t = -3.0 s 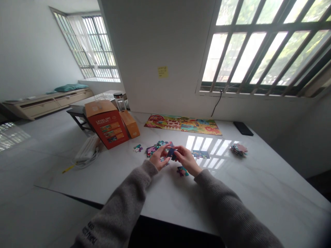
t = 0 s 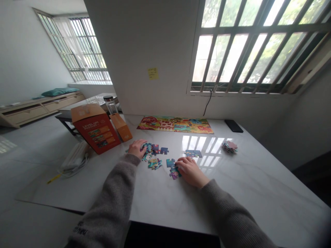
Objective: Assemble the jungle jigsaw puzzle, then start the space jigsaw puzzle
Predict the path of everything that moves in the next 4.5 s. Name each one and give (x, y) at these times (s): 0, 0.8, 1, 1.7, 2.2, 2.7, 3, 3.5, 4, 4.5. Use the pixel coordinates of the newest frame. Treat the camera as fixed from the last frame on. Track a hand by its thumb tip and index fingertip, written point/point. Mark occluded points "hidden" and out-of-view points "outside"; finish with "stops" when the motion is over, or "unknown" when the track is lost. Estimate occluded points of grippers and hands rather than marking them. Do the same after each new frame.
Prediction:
navy and red puzzle piece: (156, 149) (167, 150) (174, 156) (163, 147) (169, 153) (175, 157) (173, 160) (171, 162) stops
left hand: (147, 146)/(148, 142) (165, 154)/(162, 153) (175, 162)/(171, 158) (162, 146)/(159, 150) (168, 154)/(163, 156) (161, 153)/(164, 150) (164, 155)/(165, 152) (167, 150)/(165, 149) (171, 151)/(168, 152) (170, 150)/(168, 151)
right hand: (180, 168)/(175, 165) (177, 158)/(174, 151) (176, 155)/(174, 152) (181, 155)/(178, 151) (176, 157)/(175, 149) (180, 157)/(177, 152) (178, 159)/(174, 154) (175, 160)/(174, 156) (174, 163)/(174, 159) (174, 163)/(173, 160)

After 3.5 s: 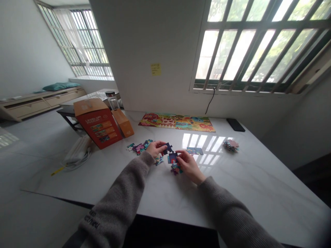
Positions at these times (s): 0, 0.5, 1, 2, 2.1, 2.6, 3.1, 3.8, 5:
dark blue corner puzzle piece: (168, 147) (171, 151) (171, 150) (171, 149) (171, 149) (170, 149) (174, 150) (176, 150) (169, 145)
navy and red puzzle piece: (173, 158) (172, 160) (172, 160) (173, 159) (173, 159) (173, 159) (175, 160) (176, 159) (168, 153)
purple and green puzzle piece: (176, 169) (176, 169) (176, 169) (176, 169) (176, 169) (176, 169) (176, 169) (176, 169) (177, 175)
left hand: (169, 147)/(167, 145) (172, 148)/(170, 149) (172, 147)/(170, 148) (172, 152)/(173, 145) (172, 152)/(173, 146) (174, 156)/(174, 145) (174, 155)/(174, 142) (175, 156)/(176, 145) (166, 149)/(169, 143)
right hand: (177, 156)/(176, 153) (176, 159)/(176, 156) (176, 159)/(175, 157) (177, 158)/(179, 159) (177, 158)/(179, 159) (177, 158)/(178, 158) (177, 155)/(179, 160) (178, 154)/(180, 160) (178, 174)/(175, 168)

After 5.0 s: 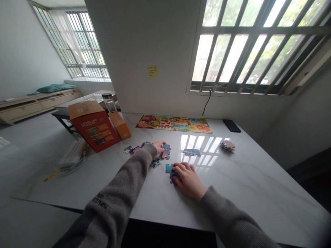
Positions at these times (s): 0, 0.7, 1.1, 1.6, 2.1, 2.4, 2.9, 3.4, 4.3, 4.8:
teal patterned puzzle piece: hidden hidden hidden (156, 163) (157, 164) (158, 164) (169, 162) (172, 159) (172, 160) (175, 162)
yellow and green corner puzzle piece: hidden hidden hidden hidden hidden hidden (155, 160) (154, 163) (157, 168) (163, 190)
left hand: (163, 151)/(166, 145) (165, 158)/(167, 150) (162, 154)/(165, 148) (157, 167)/(159, 157) (155, 168)/(161, 157) (159, 164)/(162, 154) (156, 156)/(160, 151) (154, 158)/(159, 154) (159, 165)/(154, 161) (159, 187)/(158, 186)
right hand: (175, 176)/(172, 170) (188, 160)/(185, 154) (189, 161)/(187, 153) (190, 161)/(187, 153) (189, 159)/(185, 151) (178, 161)/(174, 156) (173, 160)/(169, 153) (176, 159)/(175, 155) (176, 160)/(175, 155) (179, 163)/(178, 158)

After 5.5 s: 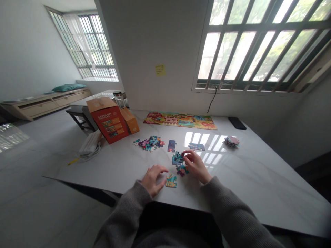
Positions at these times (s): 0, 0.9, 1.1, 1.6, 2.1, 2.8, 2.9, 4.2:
teal patterned puzzle piece: (179, 158) (173, 162) (176, 157) (174, 156) (176, 160) (183, 185) (182, 185) (187, 188)
left hand: (164, 181)/(168, 174) (175, 156)/(174, 153) (174, 156)/(174, 150) (173, 154)/(170, 152) (176, 161)/(169, 160) (168, 188)/(173, 183) stops
right hand: (183, 157)/(183, 154) (176, 161)/(176, 155) (178, 157)/(177, 153) (178, 157)/(181, 159) (176, 164)/(177, 157) (191, 193)/(181, 184) (191, 193)/(181, 186) (195, 195)/(186, 191)

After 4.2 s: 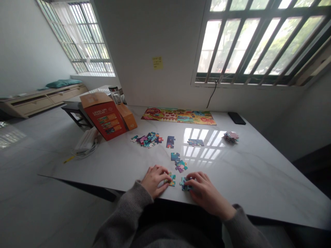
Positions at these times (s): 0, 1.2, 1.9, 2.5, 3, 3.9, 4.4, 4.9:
teal patterned puzzle piece: (186, 184) (195, 185) stops
purple and green puzzle piece: (181, 165) (181, 165) (186, 162) (187, 167) stops
left hand: (167, 184)/(171, 181) (166, 180)/(169, 174) (167, 182)/(171, 174) (165, 176)/(168, 170) (153, 140)/(151, 135) (174, 159)/(176, 152) (175, 157)/(175, 147) (175, 153)/(170, 150)
right hand: (193, 191)/(185, 187) (182, 168)/(183, 161) (186, 160)/(184, 158) (187, 166)/(186, 162) (189, 166)/(187, 162) (180, 153)/(179, 152) (179, 155)/(179, 153) (177, 161)/(177, 161)

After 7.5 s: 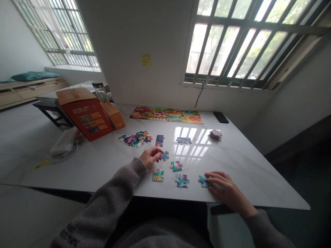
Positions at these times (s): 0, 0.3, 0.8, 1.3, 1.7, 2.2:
pinkish purple puzzle piece: hidden hidden (131, 140) (131, 140) (129, 140) (168, 154)
left hand: (163, 155)/(164, 154) (179, 180)/(182, 176) (135, 158)/(138, 157) (130, 141)/(130, 138) (132, 141)/(132, 138) (167, 158)/(170, 151)
right hand: (210, 187)/(206, 182) (209, 186)/(206, 183) (213, 185)/(208, 179) (212, 183)/(209, 177) (214, 182)/(210, 175) (185, 155)/(182, 153)

